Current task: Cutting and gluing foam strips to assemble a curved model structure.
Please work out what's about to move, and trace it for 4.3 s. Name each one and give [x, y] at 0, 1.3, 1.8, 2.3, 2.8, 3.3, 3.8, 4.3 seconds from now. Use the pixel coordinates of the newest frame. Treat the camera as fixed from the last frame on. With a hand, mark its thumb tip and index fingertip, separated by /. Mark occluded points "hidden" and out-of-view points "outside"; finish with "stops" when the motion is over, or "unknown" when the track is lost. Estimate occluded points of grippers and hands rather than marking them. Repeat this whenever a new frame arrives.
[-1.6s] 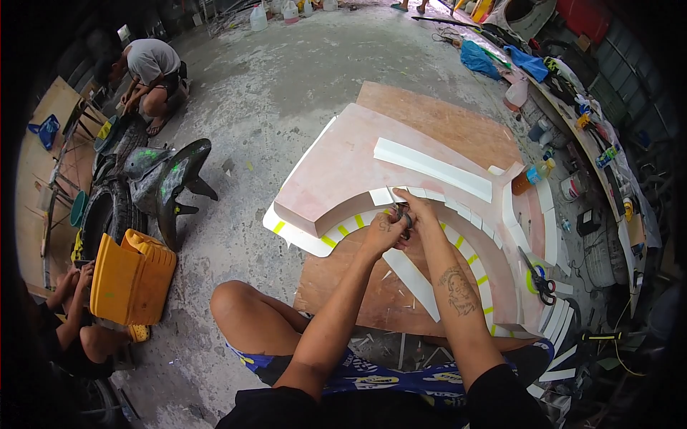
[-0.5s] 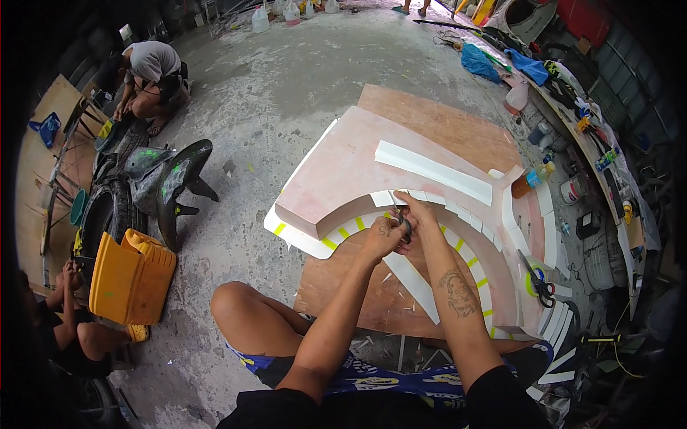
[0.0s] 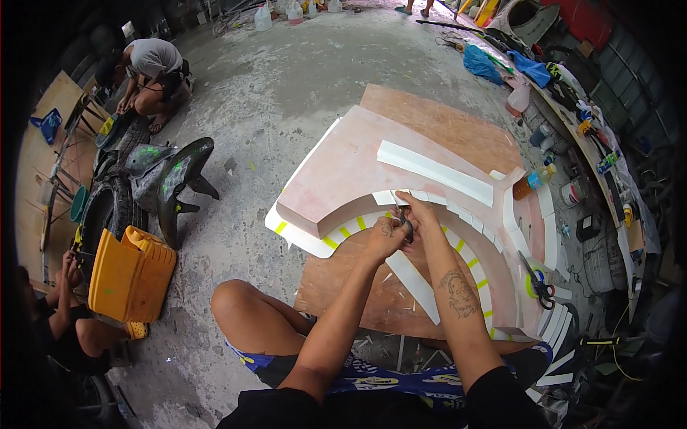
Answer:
small black-handled scissors: [405, 224] [379, 292] [362, 280] [360, 274] [365, 288] [372, 275] [365, 260] [370, 282]
long white foam strip: [414, 283] [414, 283] [402, 273] [411, 277] [425, 275] stops
left hand: [411, 223]/[412, 231] [373, 307]/[369, 289] [357, 290]/[353, 280] [351, 282]/[344, 272] [361, 298]/[357, 287] [365, 278]/[364, 274] [365, 275]/[363, 263] [369, 293]/[368, 264]
right hand: [397, 193]/[398, 197] [373, 192]/[374, 194] [407, 279]/[419, 265] [412, 288]/[422, 271] [373, 264]/[377, 258] [392, 256]/[387, 254] [382, 233]/[378, 237] [434, 268]/[443, 259]

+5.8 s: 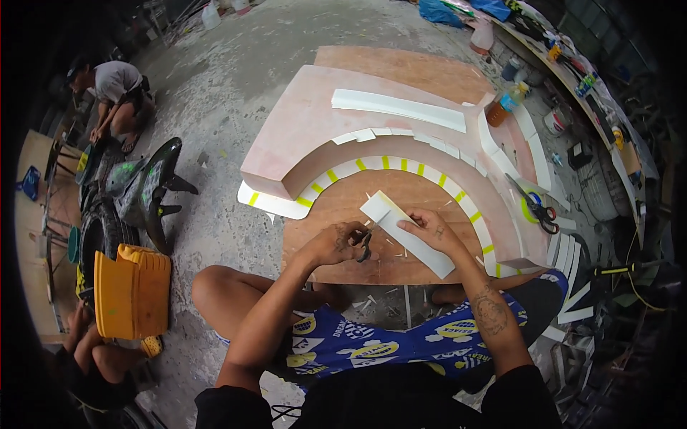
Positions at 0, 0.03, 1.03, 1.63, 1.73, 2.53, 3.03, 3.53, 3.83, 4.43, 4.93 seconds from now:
small black-handled scissors: [366, 238] [367, 238] [370, 242] [369, 243] [369, 244] [366, 240] [367, 241] [371, 239] [371, 239] [375, 240] [344, 244]
long white foam strip: [408, 234] [407, 234] [406, 237] [405, 239] [405, 239] [406, 236] [407, 236] [419, 241] [420, 243] [434, 221] [434, 221]
left hand: [365, 255]/[365, 234] [366, 255]/[365, 234] [356, 257]/[369, 232] [358, 257]/[368, 232] [361, 256]/[369, 232] [367, 257]/[365, 239] [363, 253]/[365, 236] [371, 248]/[369, 239] [372, 249]/[369, 239] [371, 256]/[371, 241] [335, 257]/[331, 247]
right hand: [402, 226]/[401, 221] [400, 225]/[399, 222] [394, 221]/[393, 220] [394, 221]/[392, 220] [394, 221]/[393, 220] [393, 220]/[393, 217] [394, 218]/[394, 215] [396, 214]/[386, 200] [398, 215]/[387, 200] [401, 217]/[390, 200] [405, 219]/[393, 201]

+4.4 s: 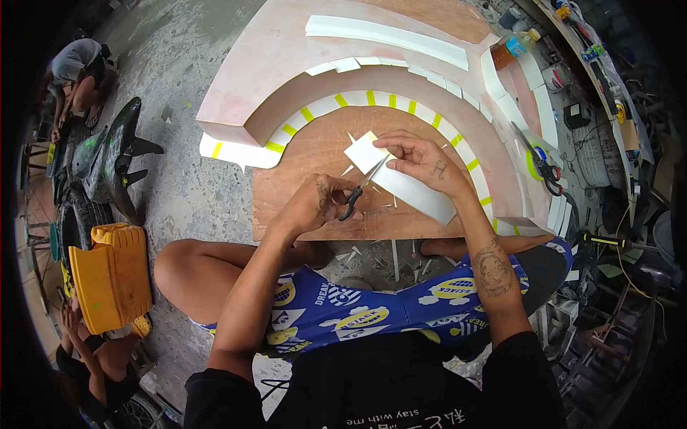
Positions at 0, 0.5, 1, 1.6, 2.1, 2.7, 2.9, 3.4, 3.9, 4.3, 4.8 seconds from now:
small black-handled scissors: [359, 191] [323, 194] stops
small white foam square: [366, 152] [368, 151] [348, 171] [368, 240] [390, 245] [393, 243] [393, 243] [394, 244] [396, 242] [394, 238] [396, 236]
left hand: [355, 210]/[354, 191] [313, 209]/[308, 198] [339, 159]/[335, 160] [365, 239]/[357, 237] [388, 241]/[389, 232] [391, 241]/[393, 231] [391, 242]/[393, 232] [387, 244]/[393, 235] stops
right hand: [389, 164]/[376, 143] [394, 166]/[379, 144] [387, 181]/[379, 164] [380, 250]/[378, 245] [392, 248]/[389, 249] [393, 246]/[391, 245] [394, 246]/[390, 244] [397, 240]/[392, 242] [403, 242]/[404, 233] stops

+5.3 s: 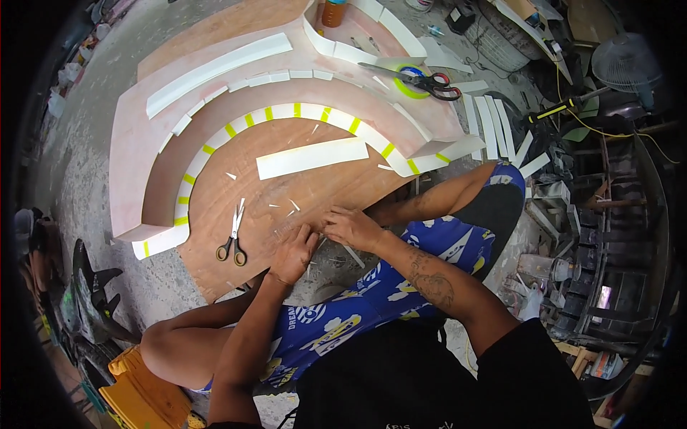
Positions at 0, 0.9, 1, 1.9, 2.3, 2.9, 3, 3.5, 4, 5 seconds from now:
small white foam square: [321, 236] [324, 234] [324, 233] [324, 232] [322, 232] [285, 205] [301, 205] [296, 214] [288, 205] [187, 165]
left hand: [314, 247]/[314, 237] [316, 245]/[317, 233] [315, 245]/[317, 233] [316, 246]/[318, 234] [317, 239]/[312, 235] [284, 217]/[281, 201] [290, 221]/[287, 202] [287, 223]/[284, 209] [269, 210]/[266, 196] [184, 169]/[180, 163]
right hand: [330, 236]/[330, 231] [331, 233]/[334, 228] [332, 233]/[334, 228] [332, 233]/[334, 227] [332, 231]/[331, 224] [305, 202]/[299, 195] [313, 205]/[305, 194] [311, 207]/[302, 199] [295, 193]/[290, 184] [189, 163]/[191, 161]

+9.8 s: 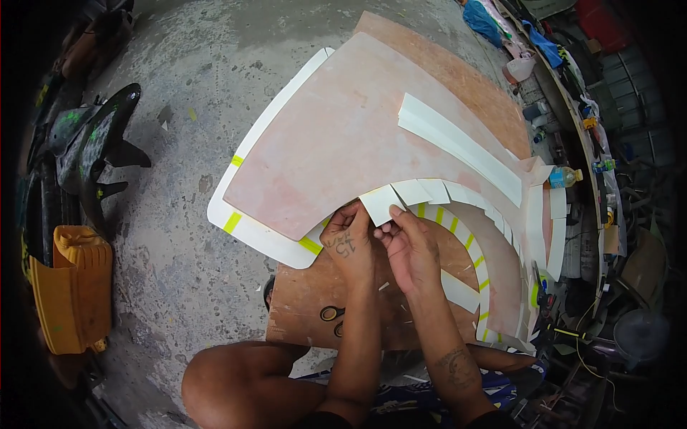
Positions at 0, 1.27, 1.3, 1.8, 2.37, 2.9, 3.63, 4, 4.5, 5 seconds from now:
small white foam square: [381, 205] [383, 201] [384, 201] [382, 197] [378, 175] [374, 178] [373, 176] [373, 179] [374, 186] [374, 188]
left hand: [362, 200]/[362, 204] [366, 195]/[374, 206] [366, 195]/[374, 206] [372, 200]/[382, 215] [353, 188]/[343, 147] [351, 183]/[347, 141] [344, 181]/[344, 142] [345, 183]/[350, 151] [352, 186]/[364, 180] [350, 203]/[366, 180]
right hand: [400, 209]/[392, 206] [401, 207]/[389, 178] [400, 206]/[389, 177] [403, 193]/[391, 179] [393, 172]/[384, 158] [392, 174]/[383, 165] [394, 174]/[385, 165] [394, 181]/[388, 169] [389, 190]/[384, 173] [388, 205]/[391, 173]

